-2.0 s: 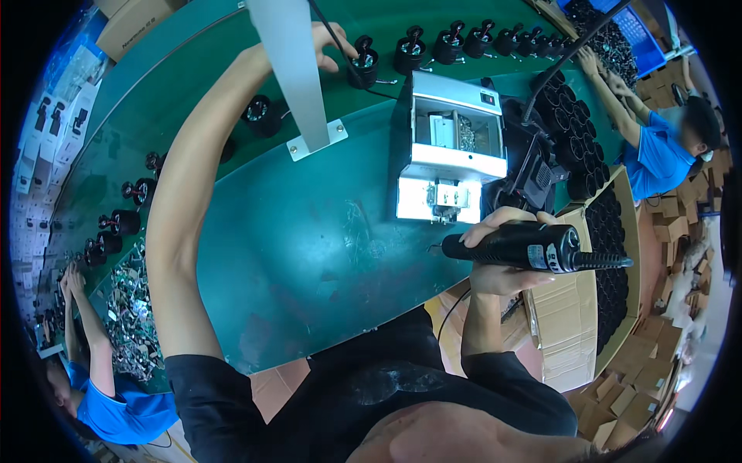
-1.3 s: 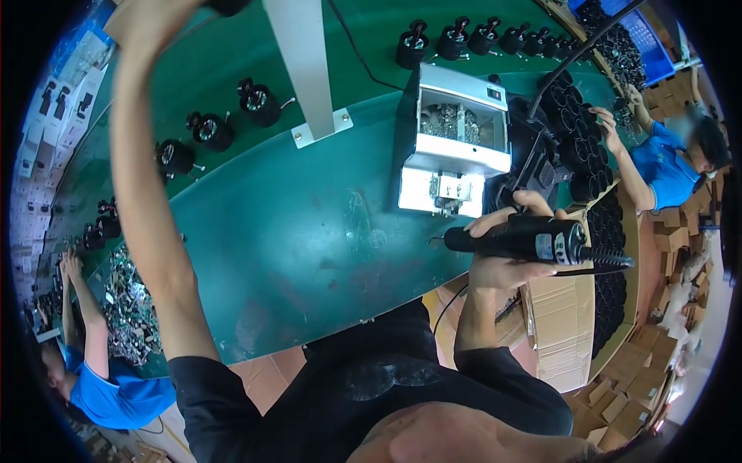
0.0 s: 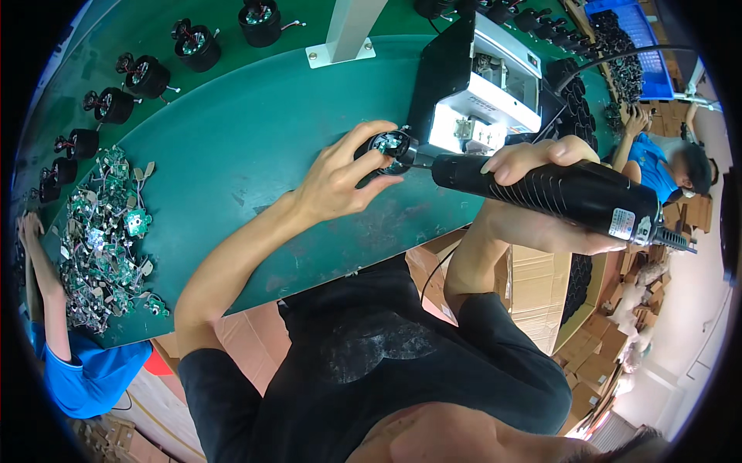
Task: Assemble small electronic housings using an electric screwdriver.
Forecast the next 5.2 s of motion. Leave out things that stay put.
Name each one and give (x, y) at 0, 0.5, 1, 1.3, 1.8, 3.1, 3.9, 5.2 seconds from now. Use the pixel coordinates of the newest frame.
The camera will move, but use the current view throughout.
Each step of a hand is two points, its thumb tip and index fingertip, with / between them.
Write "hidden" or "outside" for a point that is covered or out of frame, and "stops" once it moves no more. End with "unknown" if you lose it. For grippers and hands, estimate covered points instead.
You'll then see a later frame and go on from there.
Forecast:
black electric screwdriver: (551, 192) (542, 160) (590, 231) (587, 184) (560, 188) (554, 194) (535, 189) (602, 198)
round black electronic housing: (391, 152) (392, 154) (389, 155) (392, 158) (406, 177) outside (262, 27) (262, 27)
round black electronic housing: (430, 6) (430, 6) (430, 6) (430, 6) (430, 6) (430, 6) (430, 6) (374, 151)
left hand: (392, 176)/(381, 167) (395, 177)/(381, 169) (393, 179)/(386, 156) (393, 185)/(395, 138) (396, 194)/(408, 146) outside outside (381, 179)/(382, 166)
right hand: (619, 255)/(644, 159) (616, 235)/(628, 120) (630, 282)/(664, 196) (632, 248)/(652, 165) (625, 255)/(653, 154) (600, 229)/(599, 158) (546, 209)/(558, 153) (627, 268)/(653, 173)

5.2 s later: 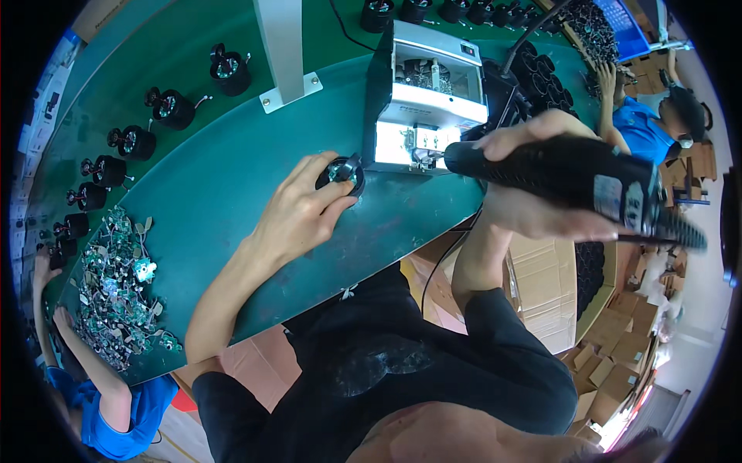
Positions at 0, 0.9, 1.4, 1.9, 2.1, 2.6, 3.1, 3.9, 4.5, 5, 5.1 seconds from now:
black electric screwdriver: (556, 174) (483, 192) (462, 200) (476, 198) (478, 200) (457, 223) (528, 162) (495, 183) (469, 173) (527, 205) (510, 184)
round black electronic housing: (342, 177) (353, 188) (353, 188) (355, 187) (354, 188) (354, 187) (354, 191) (366, 202) (364, 201) (275, 151) (205, 83)
left hand: (346, 203)/(344, 191) (359, 209)/(344, 204) (359, 209)/(347, 204) (361, 210)/(347, 205) (360, 208)/(346, 205) (360, 210)/(348, 203) (360, 213)/(350, 168) (361, 219)/(360, 176) (361, 221)/(358, 178) (300, 155)/(265, 125) (247, 87)/(200, 71)
right hand: (606, 245)/(613, 126) (582, 257)/(565, 110) (552, 285)/(531, 105) (568, 273)/(563, 112) (569, 277)/(569, 114) (547, 314)/(556, 155) (605, 218)/(594, 111) (594, 248)/(585, 102) (568, 243)/(549, 78) (590, 241)/(597, 145) (561, 200)/(561, 135)

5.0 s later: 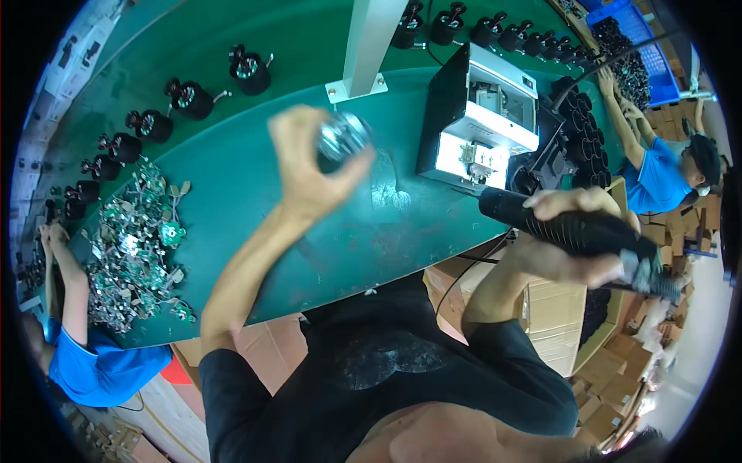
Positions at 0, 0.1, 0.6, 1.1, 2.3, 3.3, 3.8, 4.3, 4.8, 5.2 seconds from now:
black electric screwdriver: (565, 226) (551, 206) (540, 208) (539, 214) (563, 225) (511, 212) (574, 197) (594, 217) (626, 216) (578, 183)
round black electronic housing: (342, 139) (284, 59) (258, 72) stops
round black electronic housing: (406, 30) (406, 30) (406, 30) (393, 27) (394, 182) (405, 182) (400, 184) (405, 195) stops
left hand: (361, 148)/(334, 113) (320, 72)/(276, 45) outside (383, 33)/(387, 27) (393, 201)/(389, 194) (402, 205)/(400, 185) (400, 211)/(400, 161) (400, 212)/(405, 169) unknown
right hand: (613, 261)/(626, 183) (592, 225)/(596, 171) (560, 203)/(562, 179) (543, 220)/(556, 189) (633, 278)/(630, 179) (594, 298)/(577, 141) (632, 261)/(630, 170) (655, 292)/(666, 195) (671, 293)/(680, 204) (635, 251)/(627, 158)

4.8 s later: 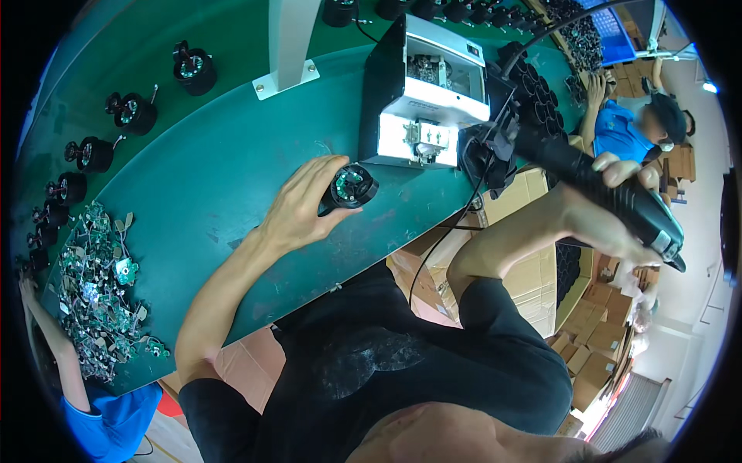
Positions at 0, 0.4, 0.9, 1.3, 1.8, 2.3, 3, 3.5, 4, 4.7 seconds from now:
black electric screwdriver: (597, 185) (543, 157) (512, 191) (489, 173) (520, 209) (489, 179) (498, 185) (502, 191) (552, 165) (491, 199)
round black electronic housing: (353, 188) (353, 190) (360, 193) (359, 190) (326, 190) (240, 40) (215, 59) stops
round black electronic housing: (366, 6) (366, 6) (366, 6) (366, 6) (366, 6) (366, 6) (311, 15) hidden (330, 168) (345, 164)
right hand: (652, 259)/(657, 172) (612, 224)/(599, 128) (613, 254)/(608, 147) (596, 234)/(566, 99) (607, 258)/(605, 156) (549, 201)/(504, 130) (545, 227)/(515, 149) (543, 238)/(518, 157) (616, 241)/(606, 135) (590, 270)/(586, 150)

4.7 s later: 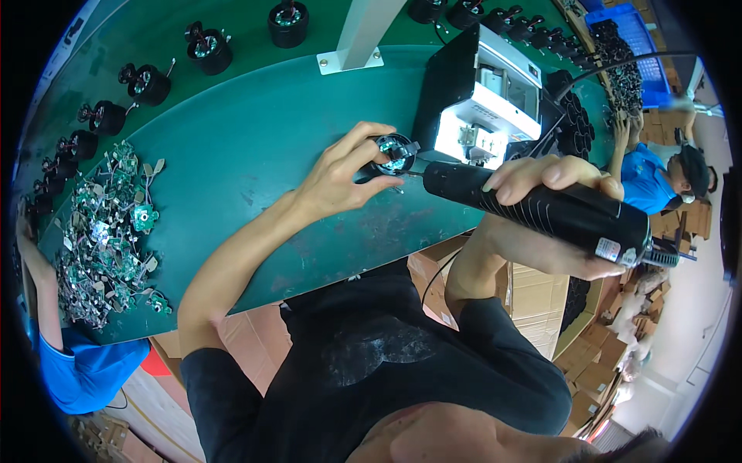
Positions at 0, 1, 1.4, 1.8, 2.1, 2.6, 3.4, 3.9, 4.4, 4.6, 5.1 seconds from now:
black electric screwdriver: (540, 207) (580, 186) (595, 212) (579, 215) (557, 209) (541, 196) (514, 234) (624, 182) (604, 226) (545, 216) (533, 221)
round black electronic housing: (392, 154) (388, 158) (390, 165) (396, 171) (397, 175) (400, 172) (385, 158) (382, 164) (382, 168) (321, 86) (281, 25)
left hand: (392, 180)/(381, 166) (394, 187)/(392, 134) (392, 188)/(396, 140) (394, 190)/(398, 142) (393, 193)/(403, 147) (395, 191)/(403, 147) (401, 190)/(386, 132) (396, 192)/(386, 137) (394, 182)/(391, 139) (351, 95)/(320, 55) (316, 3)/outside
right hand: (614, 288)/(630, 176) (639, 255)/(640, 163) (644, 284)/(656, 186) (642, 277)/(649, 183) (627, 282)/(647, 182) (616, 278)/(613, 144) (581, 259)/(545, 191) (668, 249)/(670, 184) (658, 284)/(658, 226) (597, 258)/(584, 189) (565, 272)/(554, 192)

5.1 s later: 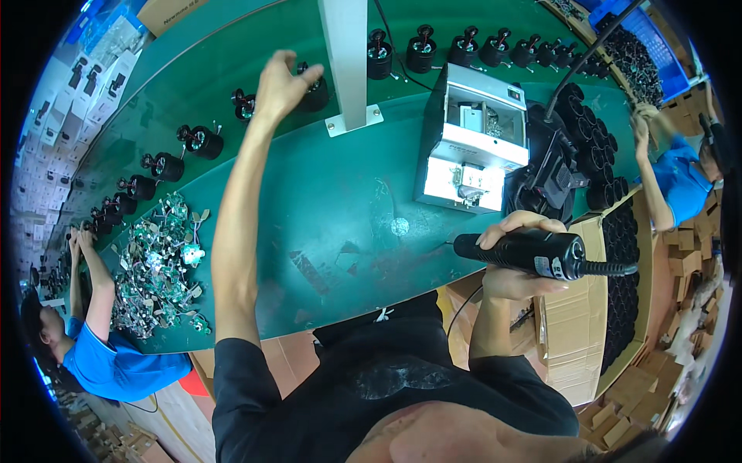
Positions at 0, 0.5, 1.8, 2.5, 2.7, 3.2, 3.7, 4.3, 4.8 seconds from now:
black electric screwdriver: (522, 251) (524, 254) (568, 233) (632, 217) (577, 222) (537, 255) (505, 223) (576, 253) (556, 243)
round black electronic housing: (378, 59) (375, 59) (388, 212) (393, 211) (391, 212) (397, 213) (400, 214) (396, 215) (407, 228)
left hand: (318, 74)/(301, 66) (360, 68)/(367, 54) (396, 232)/(386, 221) (400, 233)/(385, 224) (401, 234)/(386, 224) (403, 236)/(388, 225) (405, 237)/(388, 225) (404, 236)/(398, 193) (405, 243)/(408, 202)
right hand: (563, 302)/(542, 218) (559, 301)/(532, 225) (653, 292)/(632, 171) (697, 287)/(693, 182) (655, 302)/(644, 177) (630, 300)/(618, 190) (604, 273)/(578, 152) (640, 333)/(641, 216) (641, 304)/(634, 179)

